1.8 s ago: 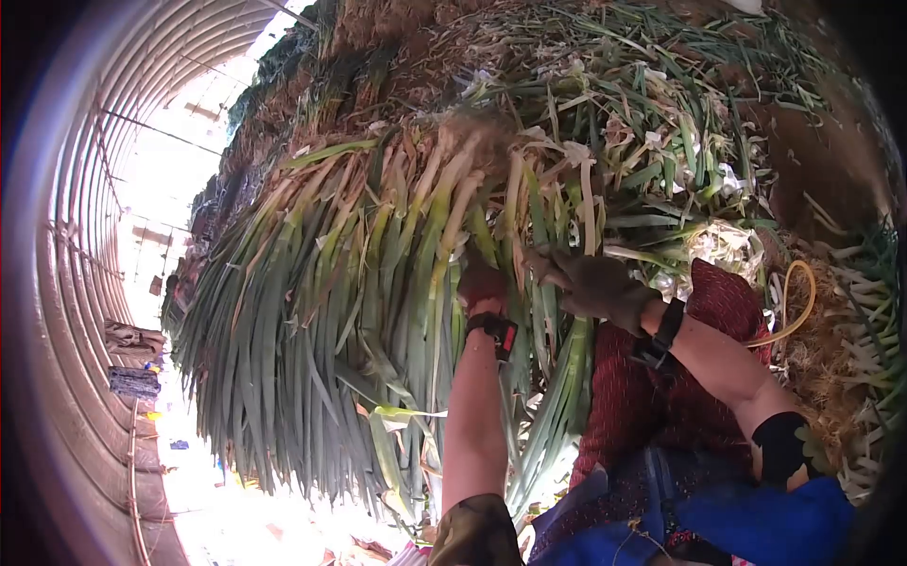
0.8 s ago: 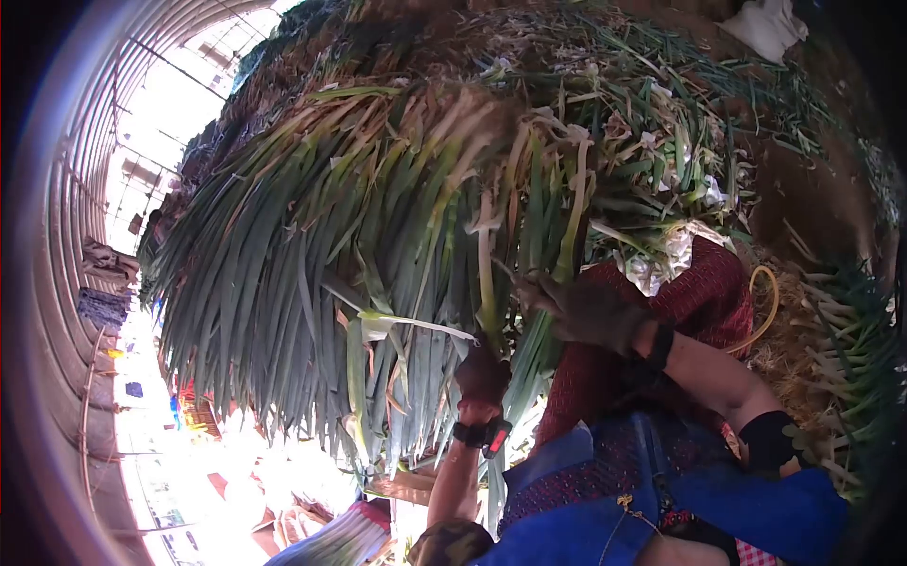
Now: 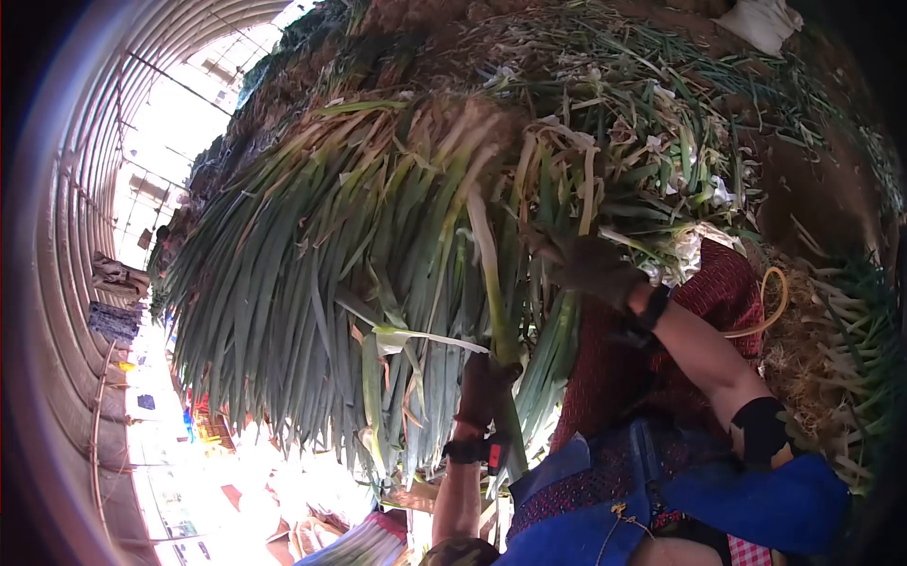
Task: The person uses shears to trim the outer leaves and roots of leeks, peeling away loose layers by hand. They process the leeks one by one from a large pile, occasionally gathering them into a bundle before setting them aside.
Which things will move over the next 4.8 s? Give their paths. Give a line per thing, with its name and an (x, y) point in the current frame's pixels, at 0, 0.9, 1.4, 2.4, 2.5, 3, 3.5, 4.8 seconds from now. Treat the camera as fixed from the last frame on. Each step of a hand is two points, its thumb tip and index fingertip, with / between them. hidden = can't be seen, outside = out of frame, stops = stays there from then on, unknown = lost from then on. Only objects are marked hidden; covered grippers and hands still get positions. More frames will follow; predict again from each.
metal hand tool with yellow hose: (543, 246) (586, 230) (597, 281) (573, 205) (564, 197) (545, 195) (534, 238) (552, 258)
leek with white stalk: (500, 323) (517, 202) hidden hidden hidden hidden hidden hidden
leek with white stalk: hidden hidden (524, 253) (508, 248) (508, 222) (512, 238) (487, 242) (496, 263)
loose green leek leaf: hidden hidden hidden (542, 50) (582, 59) (608, 141) hidden hidden
long dark green leek leaf: hidden hidden hidden hidden hidden hidden (547, 179) (567, 166)
left hand: (518, 368)/(502, 339) (531, 225)/(491, 179) (526, 273)/(518, 262) (501, 144)/(487, 142) (518, 216)/(501, 208) (524, 247)/(508, 238) (495, 261)/(479, 256) (515, 272)/(488, 270)
right hand: (546, 278)/(532, 233) (615, 272)/(609, 205) (622, 328)/(612, 267) (589, 237)/(584, 186) (581, 227)/(575, 180) (564, 216)/(552, 181) (559, 277)/(538, 228) (575, 295)/(542, 247)

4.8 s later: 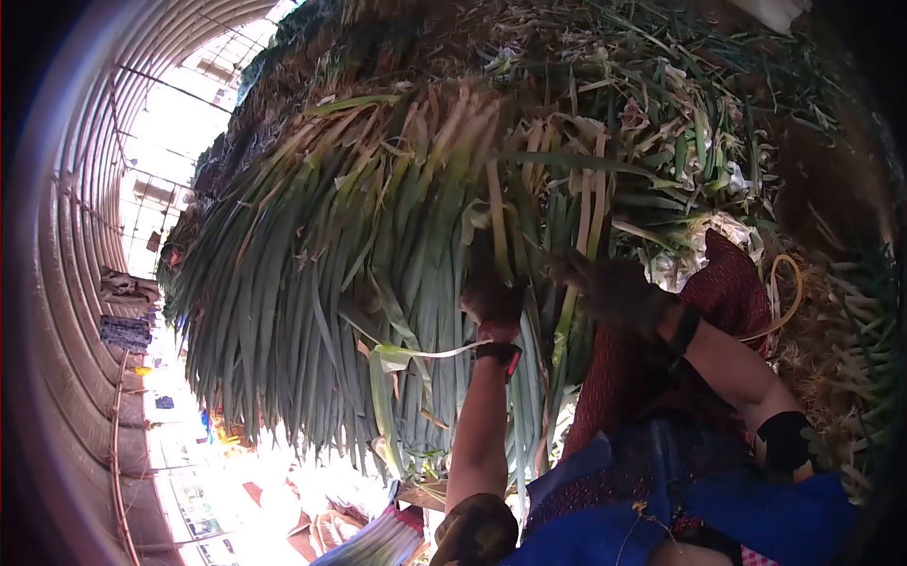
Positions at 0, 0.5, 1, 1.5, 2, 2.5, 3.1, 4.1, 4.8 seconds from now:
metal hand tool with yellow hose: (561, 267) (542, 251) (530, 239) (544, 250) (620, 152) (564, 249) (554, 264) stops
leek with white stalk: (503, 266) (497, 300) (506, 310) (503, 306) (484, 143) (559, 227) stops
leek with white stalk: hidden hidden hidden hidden hidden hidden (454, 227) (504, 220) (501, 227)
left hand: (523, 276)/(494, 274) (517, 323)/(488, 307) (535, 342)/(488, 316) (524, 336)/(490, 311) (521, 170)/(495, 163) (517, 261)/(503, 250) (466, 239)/(466, 238) (389, 126)/(417, 120) (515, 246)/(501, 240)
right hand: (586, 306)/(550, 257) (565, 283)/(539, 244) (544, 264)/(528, 241) (555, 273)/(538, 241) (635, 231)/(630, 160) (584, 276)/(570, 245) (582, 296)/(565, 248) (578, 294)/(562, 241) (582, 287)/(565, 242)

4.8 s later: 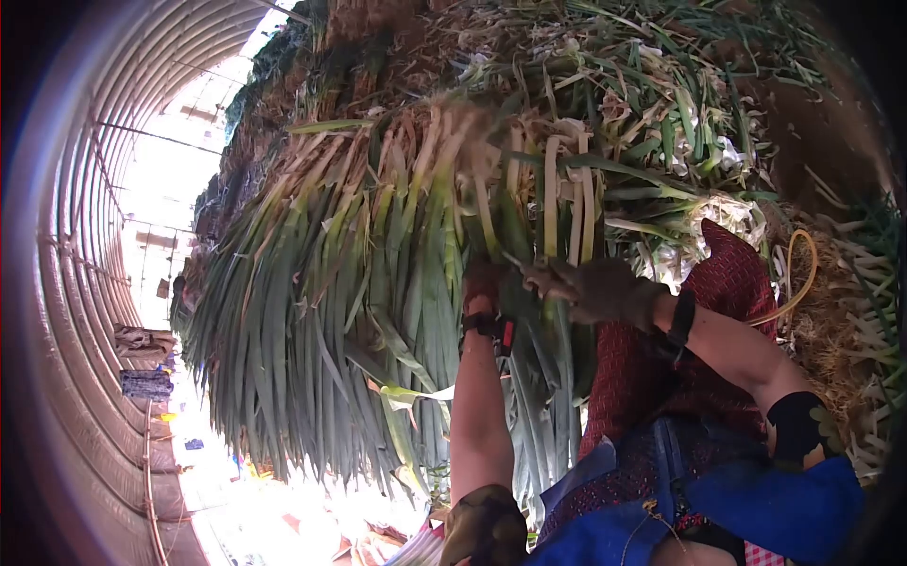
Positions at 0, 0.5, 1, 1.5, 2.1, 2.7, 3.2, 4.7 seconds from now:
metal hand tool with yellow hose: (543, 279) (540, 276) (515, 267) (523, 274) (568, 267) (551, 261) (560, 254) (551, 290)
leek with white stalk: (492, 248) (501, 316) (516, 350) (506, 343) (570, 252) (581, 225) stops
leek with white stalk: hidden hidden hidden hidden hidden (457, 246) (467, 225) (475, 283)
left hand: (508, 265)/(494, 260) (516, 342)/(502, 332) (531, 370)/(517, 364) (527, 364)/(517, 358) (555, 262)/(542, 260) (480, 253)/(473, 251) (394, 136)/(397, 133) (493, 333)/(475, 325)
right hand: (576, 305)/(554, 261) (573, 310)/(552, 258) (541, 286)/(523, 257) (543, 292)/(525, 257) (599, 307)/(574, 251) (576, 287)/(560, 249) (586, 288)/(566, 240) (583, 319)/(558, 266)

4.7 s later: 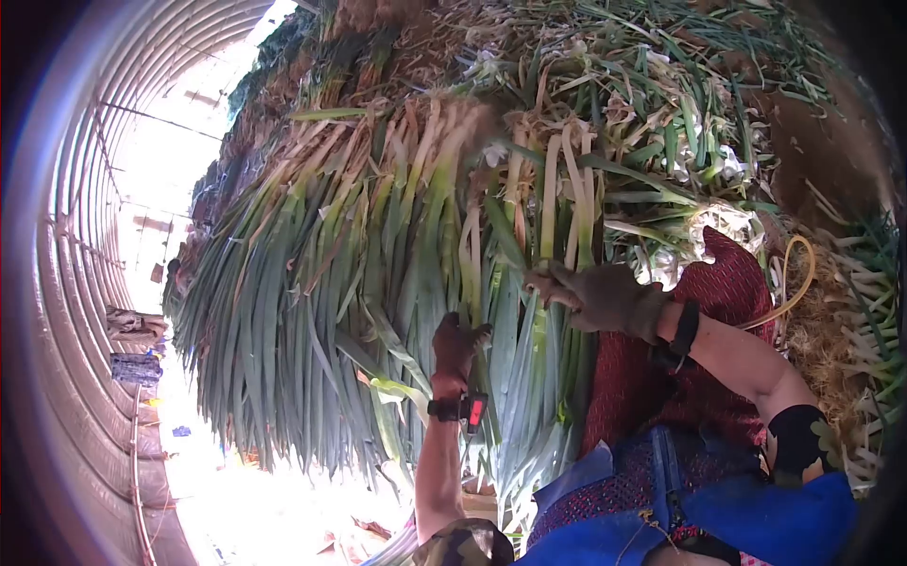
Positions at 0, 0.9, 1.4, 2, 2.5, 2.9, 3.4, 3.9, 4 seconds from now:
metal hand tool with yellow hose: (548, 287) (521, 259) (509, 248) (513, 274) (570, 236) (558, 233) (560, 258) (555, 257) (558, 231)
leek with white stalk: (472, 276) (480, 297) (485, 315) (457, 315) (558, 227) (572, 221) stops
small bunch of leeks: hidden hidden hidden hidden hidden (449, 240) (463, 226) (464, 212) (466, 208)
bent green leek leaf: hidden hidden hidden hidden hidden hidden (484, 185) (459, 95) (499, 68)
left hand: (488, 328)/(470, 320) (484, 285)/(460, 271) (491, 320)/(485, 310) (468, 324)/(474, 318) (562, 245)/(556, 234) (511, 239)/(499, 226) (491, 219)/(485, 221) (437, 143)/(440, 142) (485, 197)/(479, 194)
right hand: (580, 317)/(556, 264) (551, 291)/(532, 247) (531, 275)/(518, 240) (546, 304)/(521, 252) (599, 283)/(588, 213) (582, 267)/(558, 224) (588, 282)/(567, 233) (583, 278)/(562, 226) (581, 260)/(566, 211)

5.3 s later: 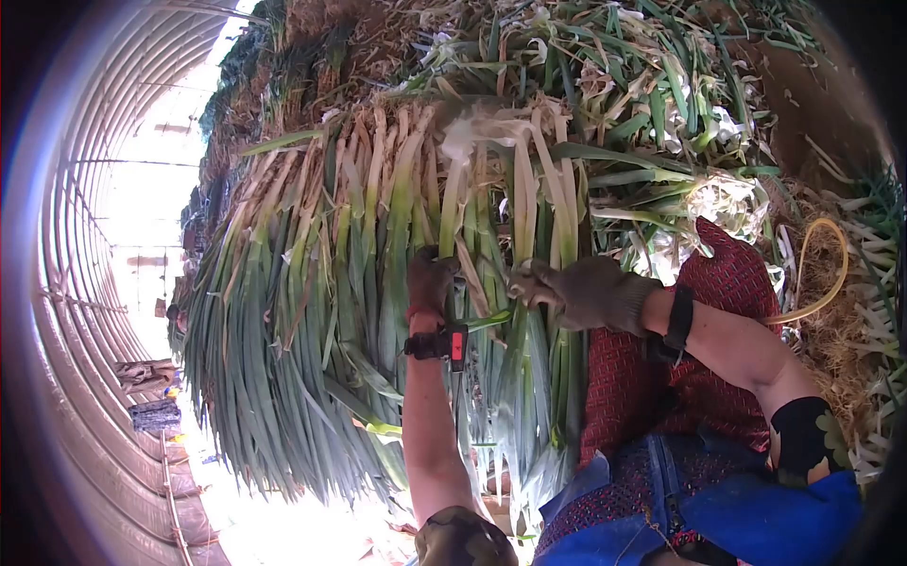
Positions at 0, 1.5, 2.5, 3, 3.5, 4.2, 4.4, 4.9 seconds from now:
metal hand tool with yellow hose: (530, 289) (535, 253) (539, 266) (537, 239) (533, 240) (532, 229) (529, 232) (533, 239)
small bunch of leeks: (445, 248) (445, 258) (477, 243) (478, 253) (490, 298) (509, 307) (510, 307) (495, 296)
left hand: (454, 263)/(450, 252) (464, 273)/(449, 266) (501, 253)/(468, 249) (493, 267)/(473, 253) (512, 317)/(496, 319) (536, 321)/(513, 330) (534, 321)/(512, 325) (500, 313)/(509, 304)
right hand: (569, 314)/(539, 257) (569, 289)/(543, 235) (571, 289)/(546, 246) (570, 277)/(547, 223) (564, 286)/(541, 221) (558, 256)/(541, 215) (559, 258)/(539, 214) (564, 271)/(542, 214)

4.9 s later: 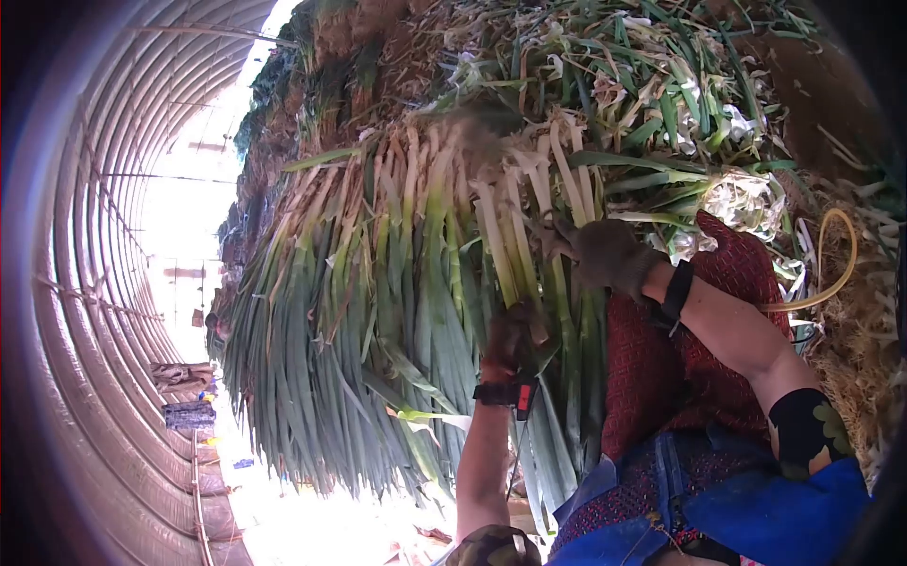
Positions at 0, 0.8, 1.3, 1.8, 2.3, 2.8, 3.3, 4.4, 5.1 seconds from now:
metal hand tool with yellow hose: (550, 238) (544, 304) (567, 257) (554, 244) (559, 259) (559, 270) (551, 244) (642, 260) hidden
small bunch of leeks: (520, 293) (503, 295) (511, 288) (517, 292) (516, 290) (516, 295) (506, 312) (445, 365) (471, 396)
left hand: (526, 310)/(533, 302) (502, 305)/(496, 288) (512, 297)/(504, 284) (521, 304)/(522, 299) (522, 308)/(507, 302) (530, 308)/(516, 292) (530, 330)/(529, 327) (465, 392)/(472, 358) (494, 427)/(497, 396)
right hand: (579, 266)/(557, 215) (591, 330)/(555, 274) (603, 273)/(574, 231) (586, 269)/(561, 225) (597, 283)/(564, 237) (597, 297)/(564, 248) (587, 272)/(560, 226) (664, 280)/(636, 230) (482, 182)/(481, 165)

